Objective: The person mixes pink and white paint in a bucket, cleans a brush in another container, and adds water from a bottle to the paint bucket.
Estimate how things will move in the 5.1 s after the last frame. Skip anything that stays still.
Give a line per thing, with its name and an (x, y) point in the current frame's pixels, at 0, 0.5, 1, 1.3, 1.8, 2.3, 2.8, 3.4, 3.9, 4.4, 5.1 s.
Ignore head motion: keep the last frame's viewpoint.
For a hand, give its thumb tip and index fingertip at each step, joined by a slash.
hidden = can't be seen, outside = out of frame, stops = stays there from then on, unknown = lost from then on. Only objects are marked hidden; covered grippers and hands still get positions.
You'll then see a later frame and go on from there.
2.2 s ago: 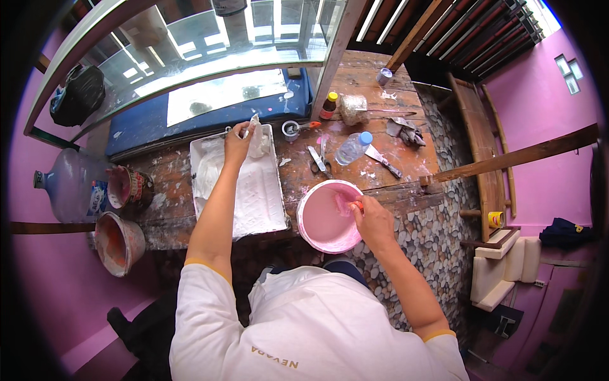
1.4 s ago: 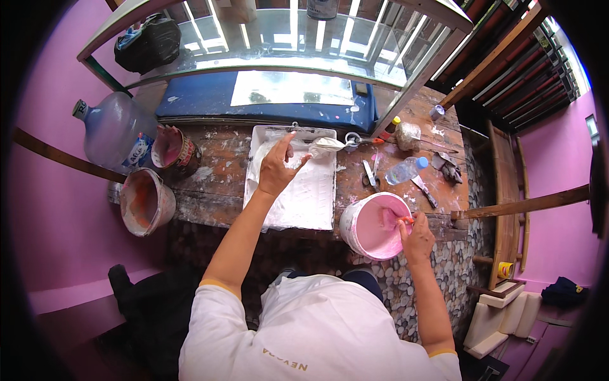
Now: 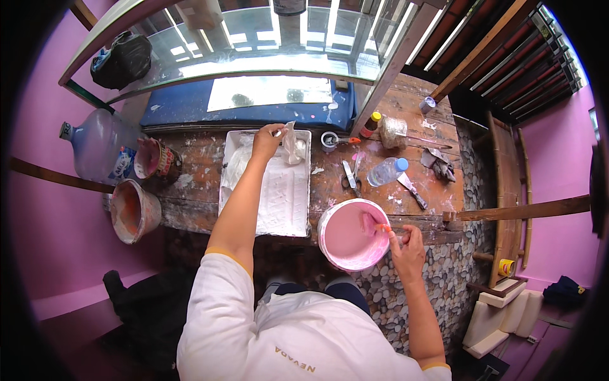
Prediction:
left hand: (289, 130)/(286, 128) (298, 139)/(296, 136) (303, 141)/(298, 138) (298, 141)/(293, 135) (272, 166)/(265, 158) (147, 164)/(144, 161) (154, 215)/(151, 213) (166, 211)/(165, 214) (159, 205)/(159, 202) (163, 216)/(163, 214) (163, 213)/(164, 213)
right hand: (391, 235)/(407, 228) (394, 239)/(408, 234) (394, 238)/(406, 234) (403, 222)/(411, 221) (416, 179)/(421, 175) (408, 184)/(408, 179) (349, 205)/(352, 202) (320, 219)/(323, 222) (318, 219)/(321, 222) (312, 213)/(315, 216) (307, 212)/(311, 214)

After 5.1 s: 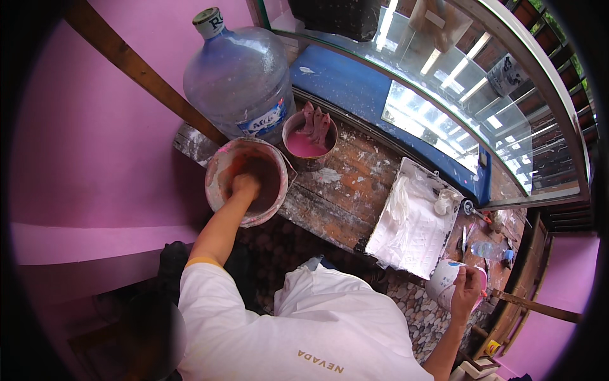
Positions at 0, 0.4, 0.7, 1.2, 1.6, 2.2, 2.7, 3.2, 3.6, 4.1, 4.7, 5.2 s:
left hand: (253, 187)/(252, 186) (251, 187)/(251, 186) (252, 182)/(253, 183) (248, 181)/(249, 180) (253, 180)/(252, 179) (253, 171)/(259, 180) (255, 175)/(255, 172) (250, 176)/(255, 176) (251, 180)/(250, 177) (255, 183)/(252, 187) (229, 179)/(242, 178) (217, 180)/(246, 179)
right hand: (462, 268)/(461, 270) (462, 266)/(460, 267) (463, 265)/(461, 267) (462, 263)/(461, 264) (460, 260)/(458, 263) (461, 260)/(459, 262) (459, 258)/(458, 261) (456, 259)/(455, 262) (454, 258)/(454, 260) (447, 253)/(447, 255) (262, 175)/(257, 180) (259, 164)/(254, 169)

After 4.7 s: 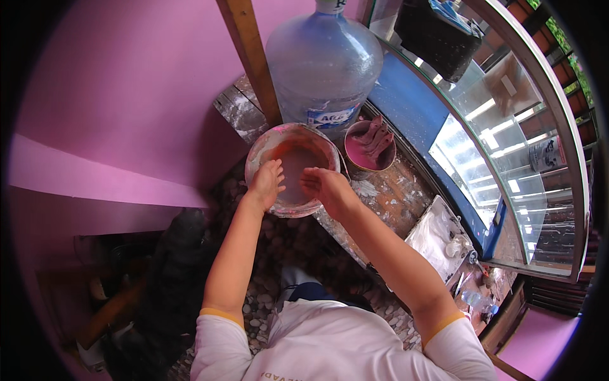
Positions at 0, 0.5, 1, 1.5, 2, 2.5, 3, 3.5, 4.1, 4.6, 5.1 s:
left hand: (275, 159)/(285, 162) (262, 155)/(287, 164) (284, 156)/(298, 158) (309, 184)/(298, 159) (310, 170)/(302, 156) (290, 152)/(309, 154) (281, 152)/(280, 153) (275, 165)/(272, 161) (344, 195)/(341, 181) (412, 278)/(410, 274) (377, 286)/(375, 283)
right hand: (315, 168)/(306, 171) (307, 154)/(298, 157) (281, 167)/(281, 161) (286, 161)/(293, 173) (294, 158)/(299, 169) (292, 188)/(281, 169) (291, 177)/(292, 164) (331, 204)/(342, 189) (471, 334)/(471, 331) (464, 333)/(464, 333) (476, 310)/(485, 308)

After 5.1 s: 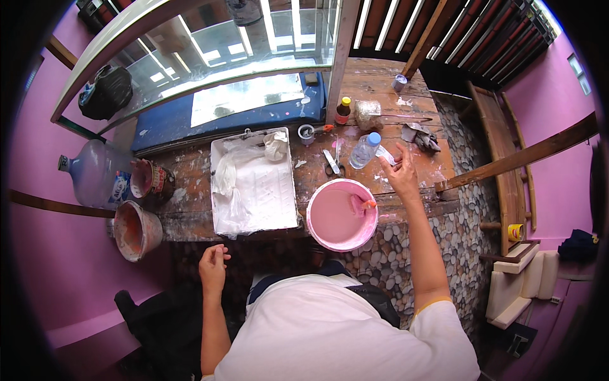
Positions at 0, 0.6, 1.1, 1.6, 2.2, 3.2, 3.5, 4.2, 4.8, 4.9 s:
small clear water bottle: (364, 150) (373, 148) (319, 199) (301, 224) (294, 225) (288, 220) (293, 220) (300, 215) (309, 217) (311, 218)
blue bottle cap: (373, 139) (398, 140) (352, 191) (364, 186) (406, 192) (407, 193) (404, 193) (377, 206) (338, 214) (337, 216)
left hand: (219, 247)/(223, 245) (295, 213)/(284, 186) (316, 217)/(311, 179) (294, 245)/(292, 212) (282, 245)/(280, 217) (276, 241)/(270, 215) (281, 241)/(277, 213) (290, 240)/(287, 207) (304, 241)/(303, 203) (304, 238)/(304, 201)
right hand: (381, 160)/(397, 146) (380, 142)/(399, 131) (332, 188)/(352, 178) (362, 198)/(348, 171) (406, 200)/(401, 179) (406, 199)/(402, 179) (403, 199)/(399, 179) (372, 213)/(375, 196) (336, 223)/(341, 201) (335, 223)/(340, 201)

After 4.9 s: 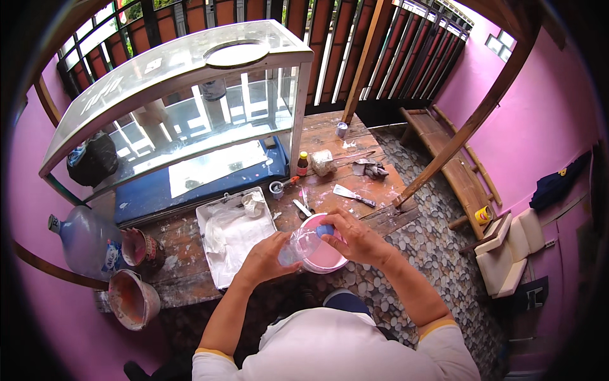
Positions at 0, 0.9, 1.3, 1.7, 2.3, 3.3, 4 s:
orange-handled paintbrush: (338, 232) (338, 232) (338, 232) (338, 232) hidden (317, 225) (310, 230)
small clear water bottle: (303, 245) (339, 175) (337, 184) stops
blue bottle cap: (324, 231) (358, 153) (344, 171) stops
black-handled putty knife: (353, 195) (353, 195) (353, 195) (353, 195) (352, 198) (358, 202) (363, 205)
left hand: (301, 265)/(292, 236) (316, 196)/(301, 173) (292, 235)/(289, 236) (334, 239)/(334, 227) (344, 240)/(343, 233) (316, 226)/(312, 218) (313, 236)/(313, 224)
right hand: (324, 239)/(322, 222) (346, 161)/(351, 151) (335, 177)/(341, 168) (349, 183)/(353, 173) (364, 210)/(368, 202) (369, 220)/(371, 212) (349, 167)/(347, 174)

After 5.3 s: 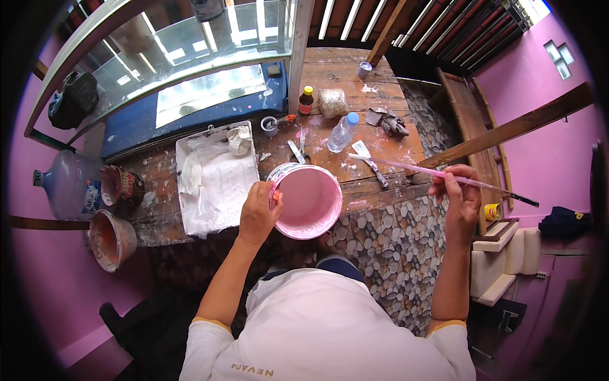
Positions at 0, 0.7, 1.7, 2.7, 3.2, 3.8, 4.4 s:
white bucket of pink paint: (304, 200) (315, 209) (316, 211) (312, 210) (311, 208) (304, 196) (305, 197)
orange-handled paintbrush: (275, 196) (292, 204) (294, 210) (283, 204) (280, 200) (272, 193) (275, 189)
long thin paintbrush: (445, 176) (333, 241) (338, 240) (327, 232) (338, 237) (331, 202) (320, 201)
left hand: (281, 196)/(273, 185) (296, 201)/(289, 196) (297, 208)/(292, 202) (289, 202)/(282, 198) (285, 199)/(277, 196) (279, 191)/(268, 188) (282, 190)/(274, 186)
right hand: (449, 174)/(447, 170) (326, 238)/(324, 231) (331, 234)/(329, 227) (319, 229)/(318, 219) (329, 233)/(327, 225) (321, 205)/(326, 207) (311, 204)/(316, 204)

